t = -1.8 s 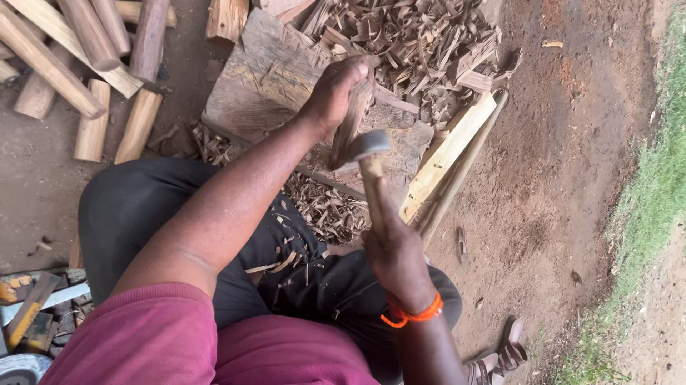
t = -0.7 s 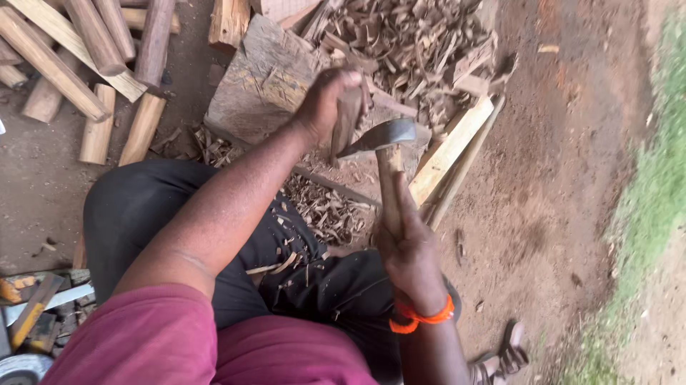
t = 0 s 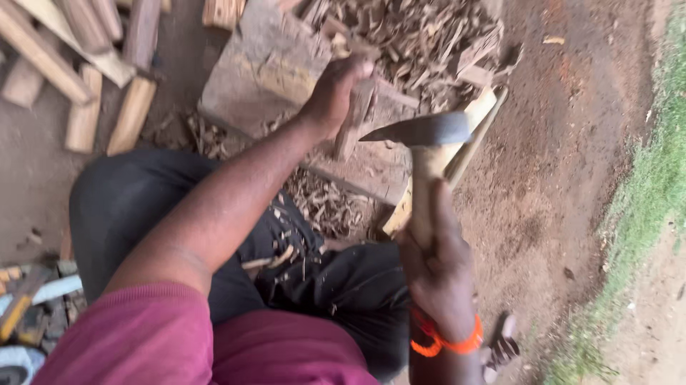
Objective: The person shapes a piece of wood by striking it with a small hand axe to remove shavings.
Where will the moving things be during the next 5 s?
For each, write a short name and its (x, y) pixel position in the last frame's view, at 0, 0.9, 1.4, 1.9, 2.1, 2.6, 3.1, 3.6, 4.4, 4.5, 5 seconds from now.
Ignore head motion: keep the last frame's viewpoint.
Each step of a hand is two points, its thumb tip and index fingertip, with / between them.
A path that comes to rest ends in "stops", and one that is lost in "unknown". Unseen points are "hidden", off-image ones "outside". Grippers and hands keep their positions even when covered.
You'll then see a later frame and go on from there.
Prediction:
small hand axe with wooden handle: (428, 176) (407, 169) (400, 183) (405, 189) (403, 187) (394, 184) (390, 193) (404, 189) (394, 171) (396, 166) (396, 178)
short brown wooden stick: (354, 115) (351, 105) (330, 86) (278, 163) (261, 151) outside outside (372, 98) (295, 75) (305, 55) (324, 76)
left hand: (363, 68)/(377, 66) (360, 53)/(368, 75) (341, 67)/(341, 86) (274, 105)/(285, 127) (244, 88)/(259, 109) outside unknown
right hand: (408, 242)/(444, 189) (386, 222)/(415, 167) (380, 235)/(413, 180) (378, 238)/(418, 183) (375, 235)/(416, 181) (368, 225)/(405, 182) (369, 238)/(401, 187) (378, 239)/(414, 184) (378, 226)/(394, 175) (380, 230)/(403, 174) (378, 222)/(407, 171)

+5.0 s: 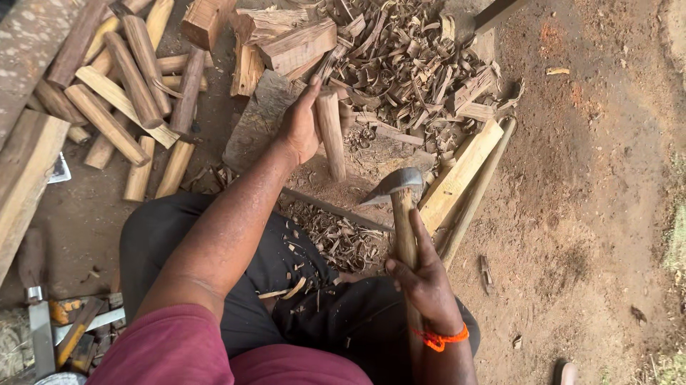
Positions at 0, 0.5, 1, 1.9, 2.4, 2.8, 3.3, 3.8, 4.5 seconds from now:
small hand axe with wooden handle: (404, 219) (403, 215) (403, 212) (467, 193) (452, 187) (436, 178) (460, 182) (427, 185) (374, 200)
short brown wooden stick: (332, 136) (334, 150) (339, 159) (337, 161) (339, 163) (342, 159) (344, 167) (343, 165) (343, 160)
left hand: (316, 80)/(343, 95) (334, 102)/(349, 120) (345, 113)/(356, 133) (342, 118)/(353, 135) (344, 123)/(354, 137) (348, 124)/(357, 137) (350, 127)/(360, 130) (356, 127)/(360, 132) (354, 130)/(356, 134)
right hand: (390, 263)/(415, 213) (389, 259)/(413, 209) (388, 258)/(414, 207) (428, 258)/(489, 186) (415, 253)/(460, 187) (409, 246)/(450, 178) (427, 256)/(475, 182) (406, 256)/(440, 189) (376, 251)/(383, 197)

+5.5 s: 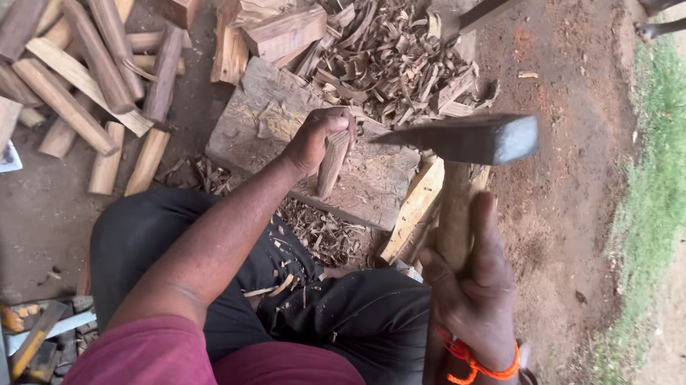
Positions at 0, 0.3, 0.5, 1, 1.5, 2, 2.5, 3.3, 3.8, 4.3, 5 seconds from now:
small hand axe with wooden handle: (459, 196) (380, 200) (439, 194) (426, 197) (388, 210) (386, 213) (386, 212) (387, 213) (460, 199) (494, 215) (397, 217)
short brown wooden stick: (333, 163) (334, 164) (331, 163) (337, 159) (334, 156) (342, 150) (344, 153) (346, 158) (344, 161) (341, 164) (355, 111)
left hand: (342, 122)/(351, 135) (338, 116)/(346, 131) (340, 116)/(346, 136) (347, 120)/(350, 125) (339, 98)/(357, 108) (348, 100)/(370, 116) (351, 103)/(364, 126) (364, 126)/(363, 123) (359, 124)/(364, 138) (355, 122)/(358, 139) (342, 144)/(357, 113)
right hand: (421, 257)/(480, 198) (377, 257)/(388, 191) (412, 251)/(457, 193) (404, 251)/(443, 197) (378, 253)/(398, 203) (374, 257)/(398, 211) (371, 256)/(397, 208) (371, 258)/(397, 210) (422, 260)/(473, 200) (441, 273)/(517, 215) (384, 261)/(406, 211)

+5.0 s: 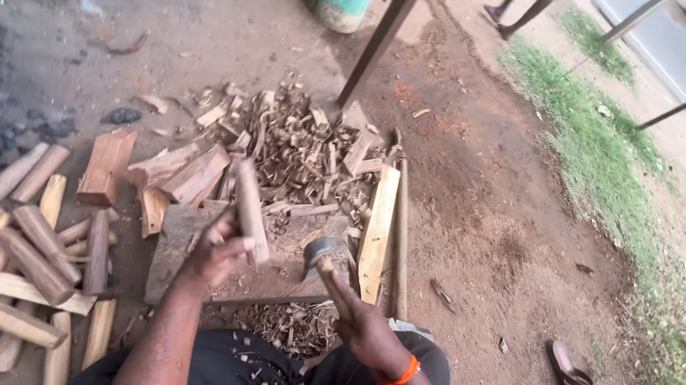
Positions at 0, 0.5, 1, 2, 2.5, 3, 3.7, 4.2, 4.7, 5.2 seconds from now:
small hand axe with wooden handle: (331, 278) (334, 269) (333, 278) (330, 275) (327, 259) (312, 274) (309, 283) (303, 282) (303, 272) (304, 282)
short brown wooden stick: (252, 212) (267, 264) (264, 255) (260, 263) (257, 263) (260, 261) stops
left hand: (250, 243)/(259, 212) (276, 272)/(284, 265) (239, 228)/(273, 235) (254, 229)/(267, 243) (246, 229)/(263, 240) (252, 227)/(264, 240) (250, 225)/(262, 238) (256, 230)/(268, 237) (264, 233)/(269, 239) (265, 232)/(271, 241)
right hand: (339, 323)/(335, 269) (338, 312)/(336, 257) (337, 327)/(337, 273) (336, 326)/(332, 268) (337, 317)/(330, 257) (325, 325)/(310, 273) (325, 326)/(307, 275) (323, 326)/(309, 275) (315, 322)/(307, 267) (316, 326)/(303, 271)

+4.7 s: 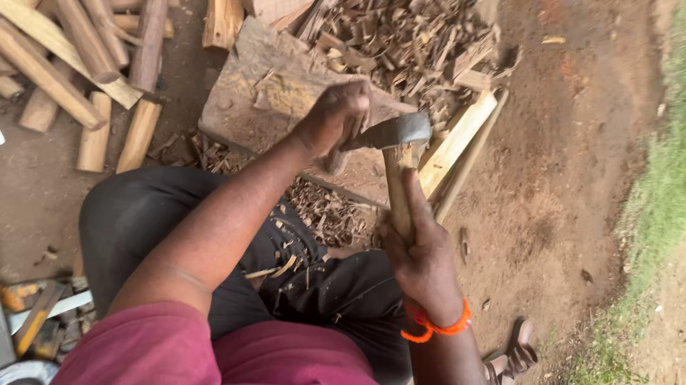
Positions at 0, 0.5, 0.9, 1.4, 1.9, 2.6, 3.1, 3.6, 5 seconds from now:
small hand axe with wooden handle: (401, 173) (391, 183) (381, 178) (372, 189) (377, 188) (426, 182) (407, 174) (397, 171) (425, 168)
short brown wooden stick: (345, 136) (347, 134) (347, 132) (346, 132) (346, 135) (343, 135) (310, 106) (312, 112) (337, 119)
left hand: (364, 101)/(361, 111) (367, 101)/(362, 114) (362, 98)/(355, 112) (359, 92)/(356, 102) (366, 93)/(351, 104) (362, 97)/(341, 104) (340, 88)/(347, 92) (302, 51)/(322, 54) (350, 72)/(348, 92)
right hand: (385, 229)/(413, 171) (379, 233)/(399, 172) (383, 234)/(399, 177) (376, 237)/(388, 183) (376, 236)/(390, 181) (402, 246)/(434, 187) (400, 231)/(411, 174) (383, 218)/(399, 166) (396, 220)/(437, 156)

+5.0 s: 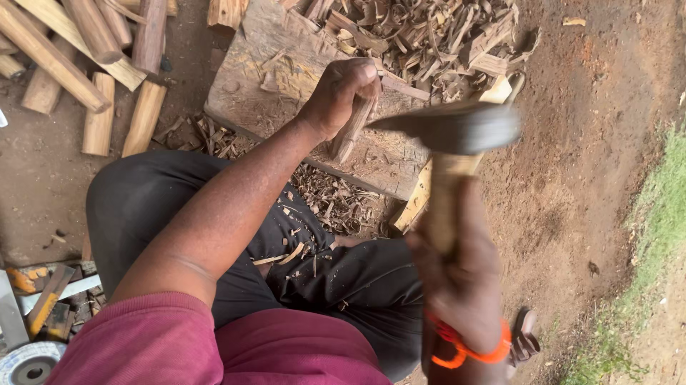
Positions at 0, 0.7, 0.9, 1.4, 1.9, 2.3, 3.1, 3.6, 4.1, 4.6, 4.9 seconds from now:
small hand axe with wooden handle: (452, 184) (382, 174) (387, 187) (413, 188) (415, 180) (456, 178) (458, 150) (462, 154) (405, 172) (401, 169) (415, 155)
short brown wooden stick: (355, 122) (362, 114) (360, 119) (398, 73) (362, 107) (359, 118) (353, 122) stops
left hand: (370, 73)/(367, 94) (376, 72)/(372, 81) (373, 70)/(371, 90) (362, 72)/(361, 52) (357, 71)/(383, 69) (370, 89)/(378, 92) (374, 78)/(374, 98) (371, 81)/(378, 97) (365, 73)/(383, 80) (365, 68)/(377, 72) (367, 70)/(370, 88)
right hand: (418, 237)/(466, 174) (376, 226)/(394, 169) (375, 242)/(401, 184) (397, 234)/(423, 185) (398, 227)/(430, 178) (426, 239)/(473, 178) (421, 219)/(480, 144) (422, 217)/(482, 146) (386, 228)/(414, 160) (386, 222)/(410, 157) (402, 224)/(425, 158)

